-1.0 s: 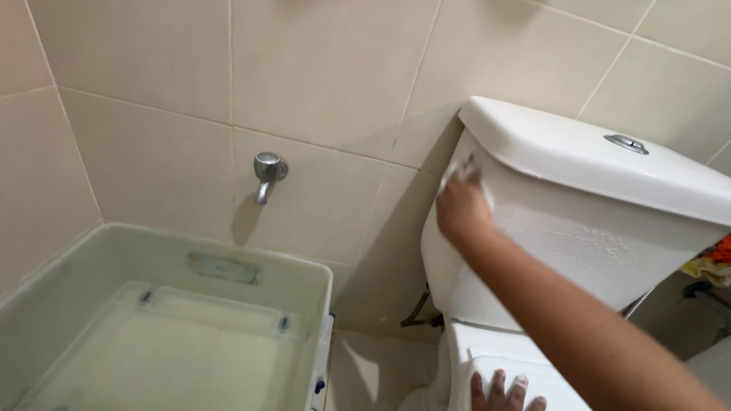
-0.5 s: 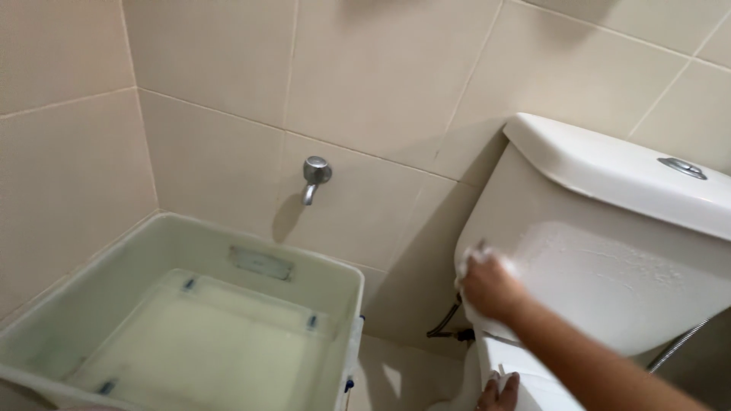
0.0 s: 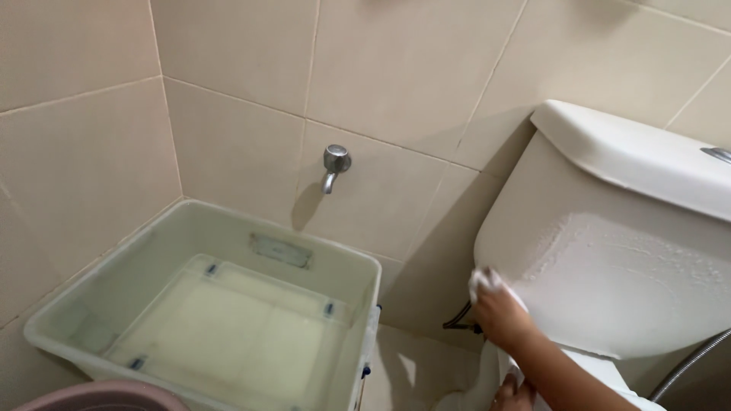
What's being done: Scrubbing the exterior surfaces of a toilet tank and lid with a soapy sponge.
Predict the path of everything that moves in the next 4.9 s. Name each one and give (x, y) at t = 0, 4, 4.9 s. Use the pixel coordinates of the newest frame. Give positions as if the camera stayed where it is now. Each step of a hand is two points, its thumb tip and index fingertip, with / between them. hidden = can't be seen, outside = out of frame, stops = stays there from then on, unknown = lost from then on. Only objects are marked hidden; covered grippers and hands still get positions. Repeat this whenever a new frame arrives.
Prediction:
soapy yellow-orange sponge: (484, 285) (522, 194) (524, 297)
left hand: (537, 388)/(538, 371) (541, 403)/(536, 373) outside/(517, 354)
right hand: (482, 317)/(489, 291) (498, 223)/(512, 202) (530, 313)/(509, 299)

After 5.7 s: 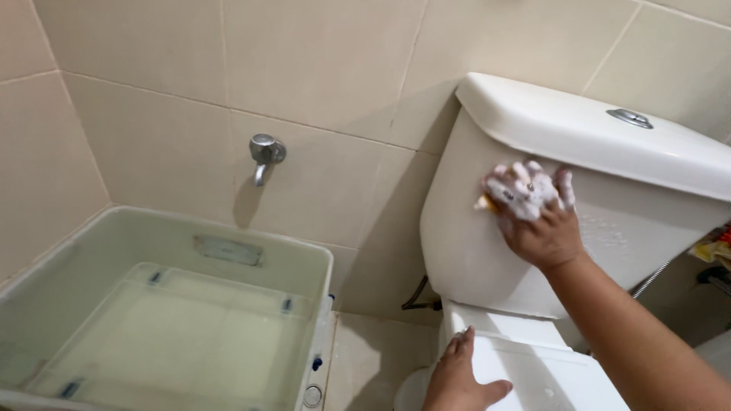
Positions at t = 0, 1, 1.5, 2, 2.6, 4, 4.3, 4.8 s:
soapy yellow-orange sponge: (512, 194) (674, 231) (645, 221) (600, 218) (692, 222) (475, 241) (587, 258) (475, 261)
right hand: (491, 210)/(476, 194) (635, 229)/(673, 224) (614, 257)/(638, 210) (568, 237)/(596, 211) (649, 234)/(670, 209) (481, 259)/(485, 235) (580, 266)/(584, 244) (479, 280)/(485, 260)

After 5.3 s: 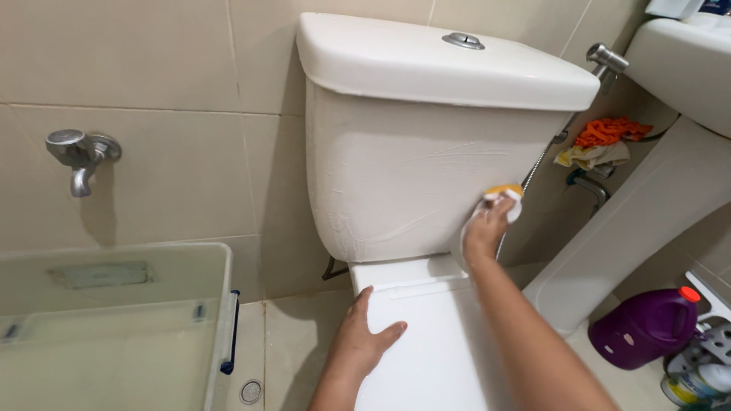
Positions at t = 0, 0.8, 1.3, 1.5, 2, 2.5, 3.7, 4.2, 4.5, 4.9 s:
soapy yellow-orange sponge: (503, 199) (508, 211) (397, 213) (382, 247) (394, 244) (453, 234) (355, 228) (490, 236) (428, 214) (472, 166)
right hand: (485, 201)/(490, 194) (496, 217)/(497, 204) (390, 233)/(387, 213) (387, 272)/(371, 261) (401, 266)/(374, 255) (453, 249)/(443, 242) (372, 236)/(352, 225) (498, 225)/(485, 224) (440, 220)/(420, 215) (457, 176)/(474, 167)

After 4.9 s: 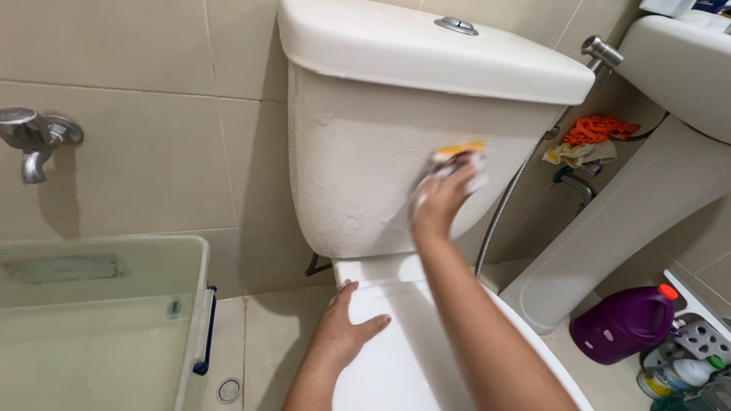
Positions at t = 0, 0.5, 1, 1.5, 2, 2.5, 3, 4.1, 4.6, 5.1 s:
soapy yellow-orange sponge: (459, 159) (499, 203) (512, 194) (549, 126) (330, 162) (536, 133) (328, 135) (372, 148) (520, 155) (379, 138)
right hand: (443, 168)/(460, 160) (505, 202)/(494, 194) (526, 186)/(511, 180) (521, 132)/(541, 114) (331, 182)/(314, 166) (530, 133)/(527, 133) (315, 165)/(309, 142) (353, 172)/(359, 149) (500, 168)/(507, 153) (367, 162)/(366, 140)

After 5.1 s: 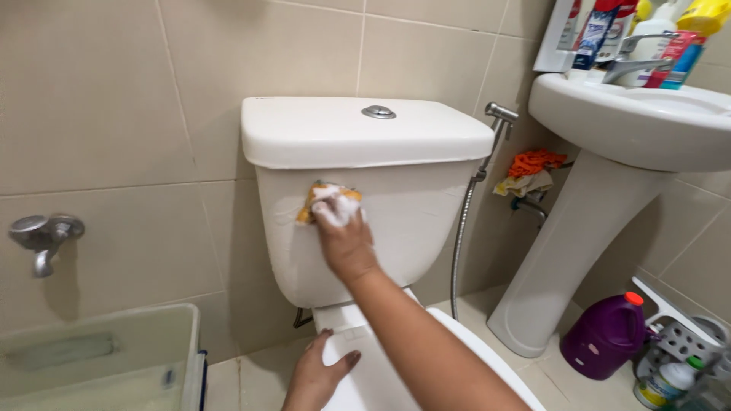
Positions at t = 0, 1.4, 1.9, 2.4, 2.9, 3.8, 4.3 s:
soapy yellow-orange sponge: (329, 202) (459, 177) (299, 208) (441, 180) (322, 204) (356, 190) (425, 195)
right hand: (321, 223)/(317, 205) (451, 185)/(451, 174) (302, 222)/(292, 198) (433, 191)/(439, 171) (311, 218)/(309, 192) (341, 201)/(350, 179) (419, 210)/(426, 188)

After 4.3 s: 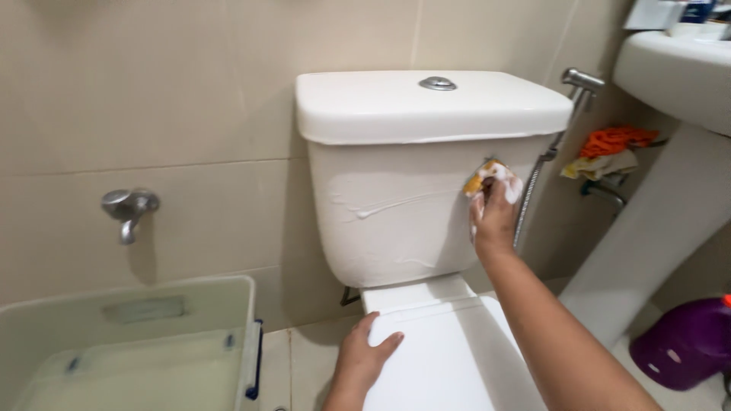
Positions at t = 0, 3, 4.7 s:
left hand: (402, 336)/(375, 314) (424, 376)/(401, 350) (382, 388)/(371, 357)
right hand: (480, 195)/(490, 171) (486, 181)/(468, 180) (518, 214)/(493, 200)

